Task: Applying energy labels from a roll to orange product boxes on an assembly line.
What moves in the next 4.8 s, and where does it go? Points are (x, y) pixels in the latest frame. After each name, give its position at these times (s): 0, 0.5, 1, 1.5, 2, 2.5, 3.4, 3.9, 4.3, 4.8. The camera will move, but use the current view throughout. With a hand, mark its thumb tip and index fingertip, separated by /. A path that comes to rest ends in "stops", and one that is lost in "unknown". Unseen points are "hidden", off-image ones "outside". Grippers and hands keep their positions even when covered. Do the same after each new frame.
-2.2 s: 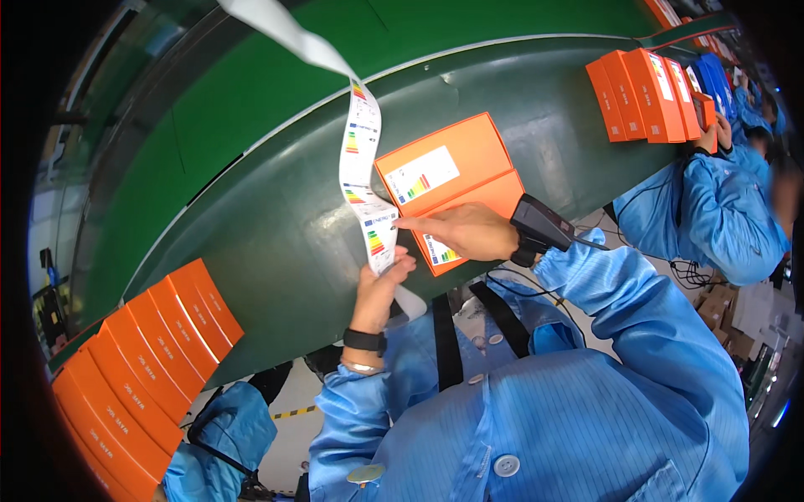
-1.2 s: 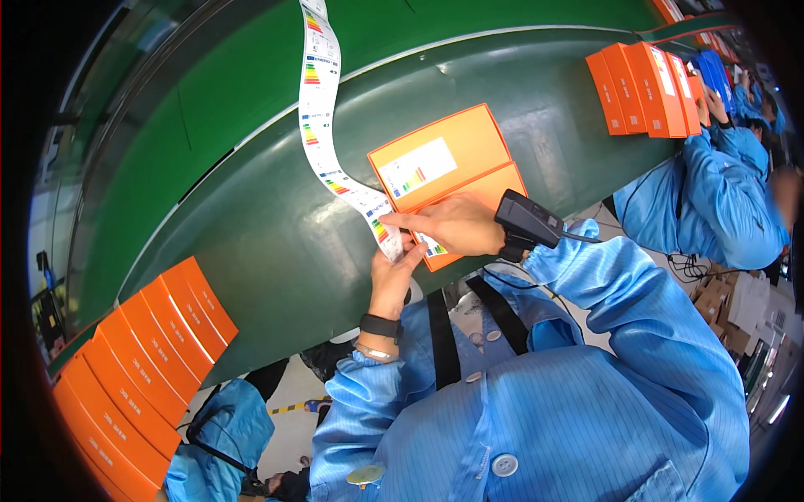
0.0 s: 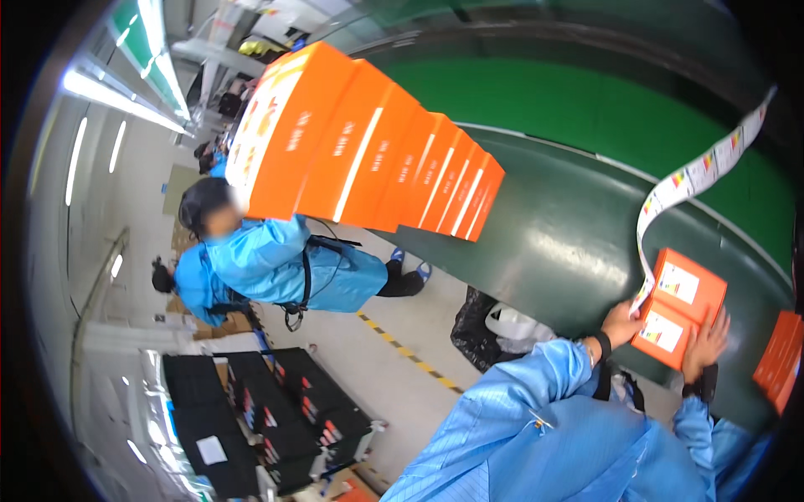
long white strip of energy labels: (678, 186) (682, 204) (741, 162) hidden hidden (794, 250) (752, 229) hidden hidden hidden
orange box with energy label: (666, 334) (670, 350) (707, 293) (703, 299) (736, 335) (775, 355) hidden hidden hidden hidden
orange box with energy label: (688, 284) (688, 284) (685, 308) (680, 311) (739, 319) (779, 335) (781, 344) (790, 329) stops
double stack of orange phone boxes: (320, 144) (320, 144) (320, 144) (320, 144) (320, 144) (320, 144) (320, 144) (320, 144) (320, 144) (371, 119)
left hand: (642, 323)/(638, 316) (647, 332)/(646, 318) (671, 264)/(662, 256) (648, 270)/(646, 265) (695, 284)/(692, 277) (729, 276)/(723, 257) (528, 260)/(527, 257) (526, 346)/(508, 314) (318, 319)/(311, 286) (336, 237)/(351, 216)
right hand: (698, 325)/(714, 305) (707, 346)/(707, 334) (722, 289)/(729, 283) (712, 301)/(707, 285) (728, 354)/(732, 341) (748, 377)/(759, 356) unknown

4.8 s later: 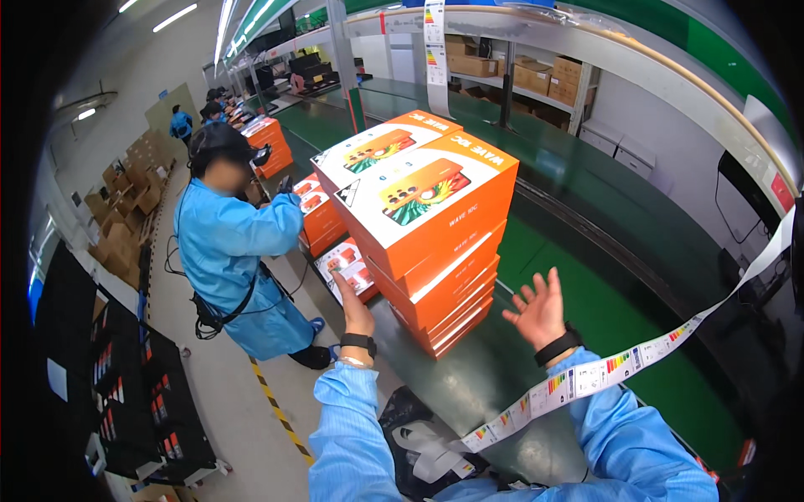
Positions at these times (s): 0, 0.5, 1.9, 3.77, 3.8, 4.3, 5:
long white strip of energy labels: (634, 360) (634, 360) (634, 360) (647, 330) (649, 332) (566, 229) (663, 254)
double stack of orange phone boxes: (415, 207) (416, 208) (430, 207) (628, 370) (628, 370) (628, 370) (638, 367)
left hand: (330, 274)/(342, 264) (331, 234)/(351, 231) (360, 234)/(380, 233) (499, 304)/(517, 305) (493, 302)/(513, 301) (592, 417)/(610, 373) (590, 388)/(593, 350)
right hand: (556, 269)/(534, 277) (499, 277)/(475, 281) (510, 255)/(481, 251) (567, 452)/(562, 439) (561, 459)/(561, 446) (447, 441)/(444, 430) (619, 414)/(629, 395)

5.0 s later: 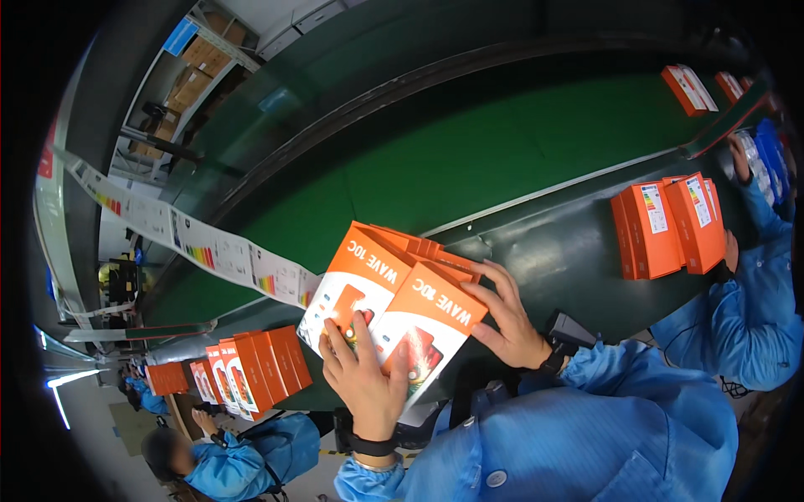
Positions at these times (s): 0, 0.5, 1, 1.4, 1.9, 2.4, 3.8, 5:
double stack of orange phone boxes: (396, 307) (395, 309) (387, 320) (388, 329) (482, 317) (505, 310) (526, 293) (494, 307)
left hand: (400, 347)/(356, 317) (402, 344)/(356, 325) (387, 389)/(342, 366) (375, 423)/(334, 396) (433, 393)/(414, 362) (453, 376)/(439, 348) (497, 335)/(490, 313) (424, 308)/(421, 295)
right hand: (470, 331)/(469, 284) (442, 252)/(445, 246) (444, 247)/(435, 254) (453, 254)/(438, 273) (591, 255)/(558, 257) (591, 265)/(569, 246) (526, 321)/(537, 273) (474, 346)/(479, 300)

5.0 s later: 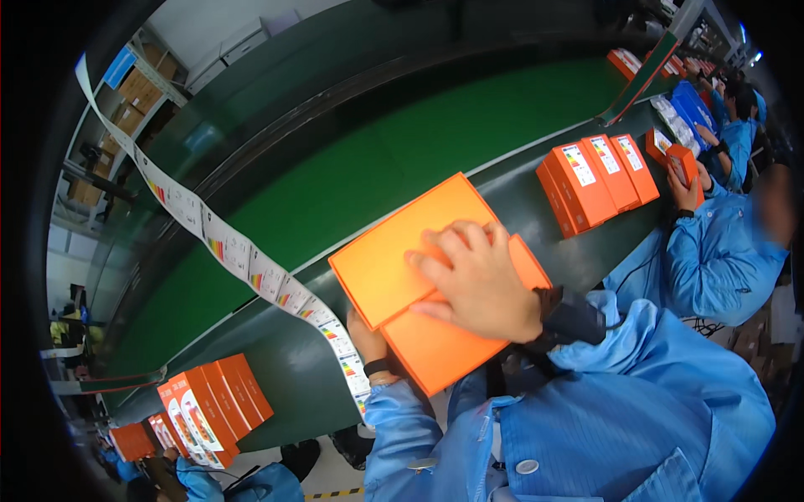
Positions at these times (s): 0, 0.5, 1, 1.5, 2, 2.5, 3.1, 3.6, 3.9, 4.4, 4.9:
double stack of orange phone boxes: (437, 282) (451, 286) (442, 293) (414, 330) (397, 331) (425, 306) (424, 311) (421, 298) (434, 307) (443, 319) (443, 327)
left hand: (367, 310)/(362, 298) (425, 377)/(426, 366) (440, 347)/(447, 336) (360, 301)/(361, 296) (345, 274)/(347, 269) (419, 418)/(348, 398) (379, 363)/(335, 340) (370, 346)/(384, 321) (379, 335)/(398, 312) (382, 328)/(404, 309) (355, 408)/(354, 417)
right hand: (424, 309)/(417, 256) (448, 125)/(433, 131) (438, 206)/(433, 222) (480, 329)/(463, 336) (465, 358)/(448, 356) (449, 160)/(422, 152) (465, 246)/(439, 226) (450, 223)/(424, 244) (466, 245)/(443, 268) (488, 258)/(463, 276) (562, 209)/(538, 213)

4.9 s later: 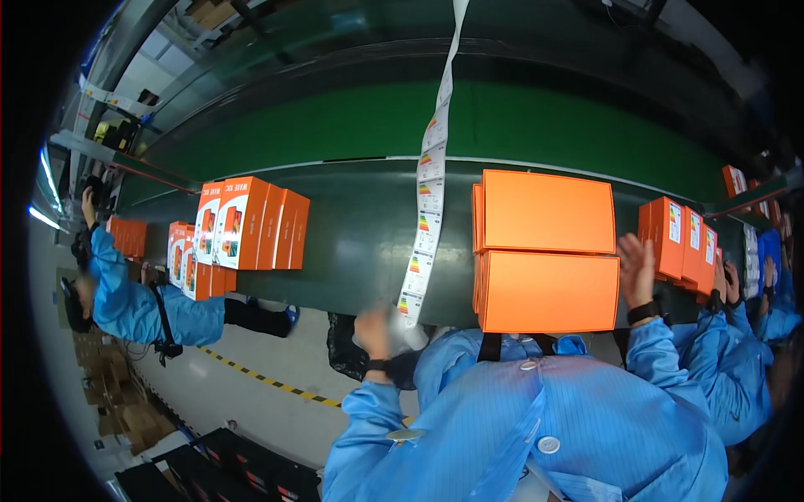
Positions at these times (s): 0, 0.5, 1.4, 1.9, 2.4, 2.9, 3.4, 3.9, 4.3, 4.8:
long white strip of energy labels: (430, 188) (446, 144) (424, 131) (287, 180) (335, 114) (536, 223) (536, 261) (471, 277) (442, 195) (410, 169)
single energy label sticker: hidden hidden hidden hidden hidden hidden hidden hidden (407, 360) (430, 351)
right hand: (649, 242)/(627, 236) (701, 259)/(676, 236) (427, 351)/(398, 329) (416, 374)/(392, 361) (537, 331)/(514, 304) (392, 383)/(403, 368) (378, 362)/(364, 347) (417, 373)/(408, 349) (427, 361)/(437, 341) (440, 331)/(428, 303)

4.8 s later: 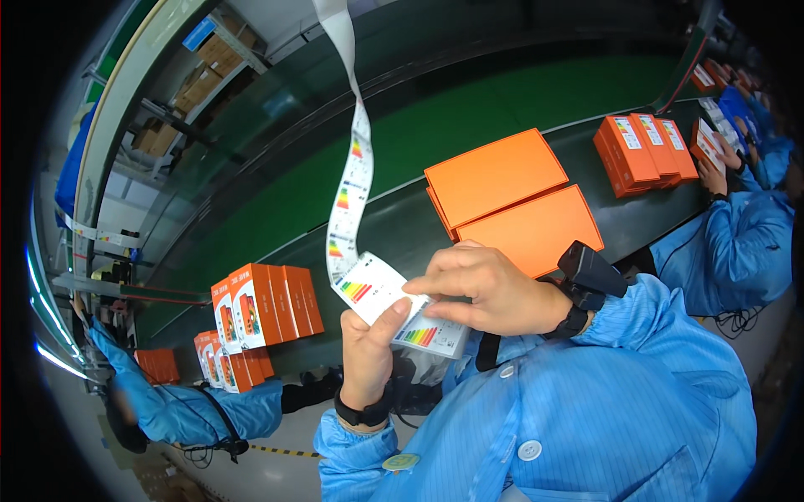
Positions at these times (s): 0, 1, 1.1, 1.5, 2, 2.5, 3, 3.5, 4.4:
long white strip of energy labels: (352, 195) (313, 161) (327, 158) (403, 156) (378, 147) (382, 150) (392, 153) (384, 147) (382, 146)
single energy label sticker: (432, 331) (502, 153) (489, 164) (473, 165) (468, 173) (463, 178) stops
left hand: (399, 303)/(409, 292) (319, 252)/(319, 235) (368, 240)/(366, 226) (447, 231)/(437, 223) (452, 232)/(438, 221) (451, 233)/(440, 218) (450, 235)/(439, 220) (451, 234)/(439, 221) (446, 212)/(438, 211)
right hand: (434, 312)/(411, 290) (495, 161)/(455, 126) (481, 173)/(439, 133) (471, 175)/(430, 137) (465, 184)/(423, 149) (461, 188)/(418, 154) (462, 192)/(416, 161) (461, 192)/(416, 161) (469, 193)/(451, 147)

